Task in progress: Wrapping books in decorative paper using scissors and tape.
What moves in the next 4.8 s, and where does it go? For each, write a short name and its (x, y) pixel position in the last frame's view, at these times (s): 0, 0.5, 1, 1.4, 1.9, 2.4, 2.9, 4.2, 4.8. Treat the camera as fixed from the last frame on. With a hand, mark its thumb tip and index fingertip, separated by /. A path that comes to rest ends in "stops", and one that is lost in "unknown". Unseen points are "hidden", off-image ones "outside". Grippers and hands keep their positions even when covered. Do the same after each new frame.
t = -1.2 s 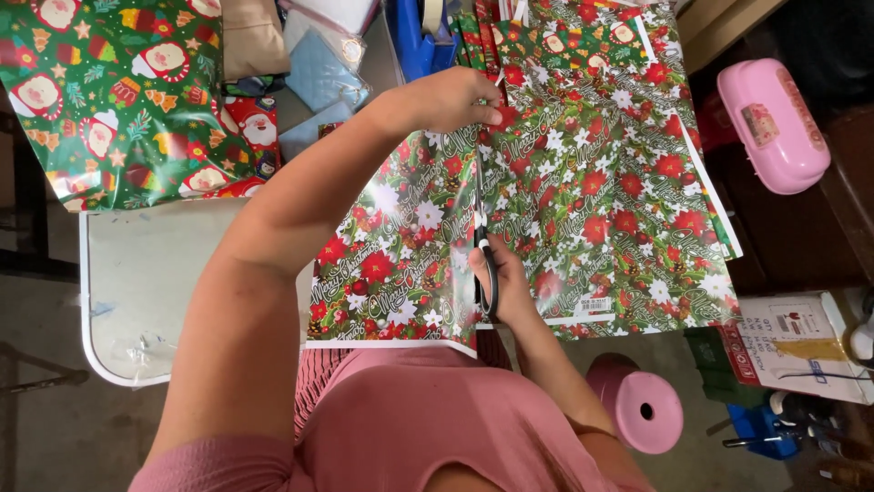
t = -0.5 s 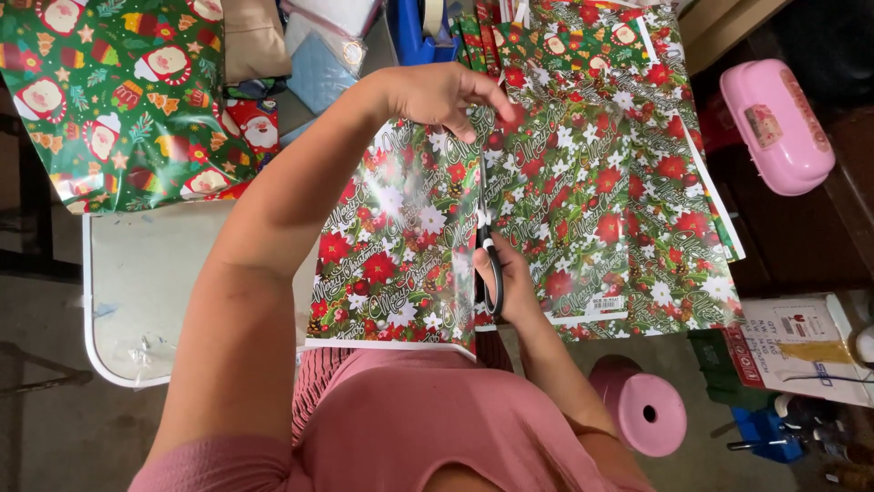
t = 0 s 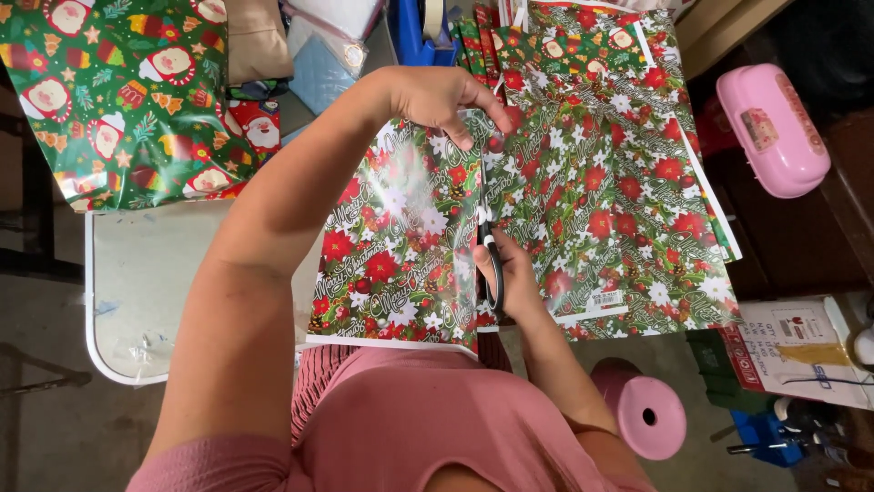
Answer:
black-handled scissors: (488, 241) (486, 228) (490, 224) (619, 207) (634, 195) (634, 195) (634, 195) hidden hidden
smaller poinsettia wrapping paper piece: (399, 232) (398, 237) (401, 238) (373, 226) (397, 218) (410, 242) (403, 253) (381, 224) (381, 224)
larger poinsettia wrapping paper piece: (560, 208) (566, 222) (570, 225) (521, 194) (528, 176) (512, 167) (471, 92) (563, 139) (568, 141)
left hand: (467, 151)/(508, 133) (469, 165)/(511, 145) (472, 168)/(512, 149) (428, 121)/(451, 119) (461, 133)/(481, 144) (450, 130)/(469, 130) (475, 163)/(491, 160) (526, 205)/(531, 173) (541, 219)/(526, 162)
right hand: (476, 251)/(474, 254) (474, 242)/(469, 240) (478, 241)/(473, 226) (592, 215)/(607, 218) (545, 168)/(606, 116) (520, 131)/(538, 86) (487, 130)/(499, 79) (619, 211)/(640, 171) (629, 180)/(643, 150)

